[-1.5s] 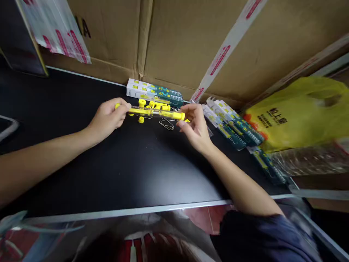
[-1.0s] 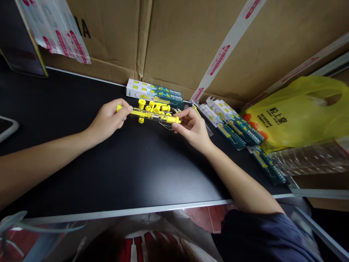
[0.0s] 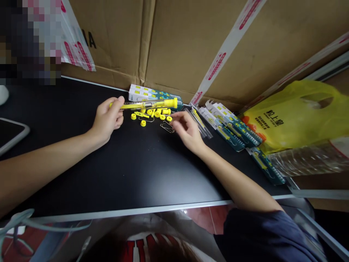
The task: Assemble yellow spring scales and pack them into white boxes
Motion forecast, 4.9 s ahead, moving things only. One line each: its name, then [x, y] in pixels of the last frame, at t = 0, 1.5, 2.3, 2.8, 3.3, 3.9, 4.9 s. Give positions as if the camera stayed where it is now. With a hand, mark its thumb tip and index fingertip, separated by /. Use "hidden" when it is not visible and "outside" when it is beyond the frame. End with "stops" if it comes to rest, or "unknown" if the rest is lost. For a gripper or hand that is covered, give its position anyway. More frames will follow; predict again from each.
yellow spring scale with clear tube: [145, 105] [149, 117] stops
left hand: [125, 99]/[119, 109] [130, 107]/[125, 116] unknown
right hand: [175, 122]/[171, 118] [178, 127]/[181, 123] [180, 124]/[179, 122] [178, 126]/[181, 124] [180, 123]/[180, 128] [177, 128]/[181, 124] [179, 127]/[180, 130]

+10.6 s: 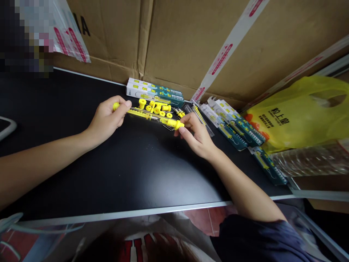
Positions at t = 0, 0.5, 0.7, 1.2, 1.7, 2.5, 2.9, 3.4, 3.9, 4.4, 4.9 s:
left hand: [130, 105]/[124, 113] [130, 105]/[125, 112] [130, 105]/[124, 113] [130, 105]/[125, 113] [132, 105]/[124, 113] [136, 111]/[130, 115] [137, 112]/[129, 116] [136, 112]/[130, 116] [139, 116]/[134, 115] stops
right hand: [178, 128]/[180, 127] [179, 127]/[179, 132] [179, 127]/[179, 128] [178, 129]/[180, 126] [178, 129]/[178, 129] [176, 128]/[181, 125] [175, 128]/[180, 125] [174, 128]/[179, 126] [180, 126]/[187, 121] [179, 126]/[186, 122] [178, 124]/[182, 125]

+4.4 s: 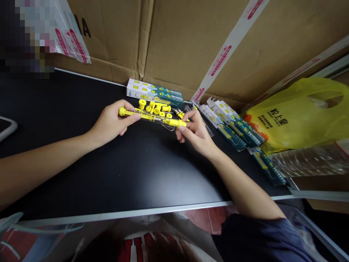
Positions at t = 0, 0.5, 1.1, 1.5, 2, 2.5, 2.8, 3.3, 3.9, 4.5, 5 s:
left hand: [138, 118]/[133, 115] [138, 117]/[132, 115] [138, 115]/[133, 114] [137, 115]/[133, 115] [138, 115]/[134, 115] [139, 115]/[135, 115] [139, 116]/[134, 115] [140, 115]/[131, 112] [138, 112]/[133, 115] [139, 116]/[133, 116] [138, 114]/[131, 107]
right hand: [179, 127]/[185, 123] [178, 125]/[182, 126] [178, 128]/[184, 124] [177, 128]/[186, 121] [178, 127]/[186, 119] [179, 130]/[189, 115] [181, 128]/[184, 116] [178, 130]/[180, 121] [177, 129]/[182, 120] [176, 129]/[180, 123] [174, 132]/[178, 126]

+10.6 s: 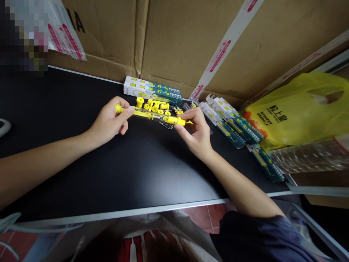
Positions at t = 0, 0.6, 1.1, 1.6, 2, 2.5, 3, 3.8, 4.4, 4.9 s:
yellow spring scale with clear tube: [151, 116] [151, 116] [149, 114] [157, 123] [158, 126] [159, 133] [157, 131] [144, 131] [144, 132] [143, 133]
left hand: [136, 109]/[128, 111] [134, 110]/[129, 111] [134, 106]/[127, 110] [146, 130]/[140, 127] [147, 136]/[138, 133] [154, 145]/[156, 136] [156, 135]/[160, 130] [149, 125]/[152, 126] stops
right hand: [175, 126]/[179, 120] [175, 127]/[179, 123] [179, 124]/[182, 119] [189, 110]/[184, 113] [190, 111]/[186, 116] [183, 115]/[181, 116] [182, 113]/[178, 113] [173, 123]/[172, 120] [165, 127]/[165, 127] [161, 128]/[164, 124]

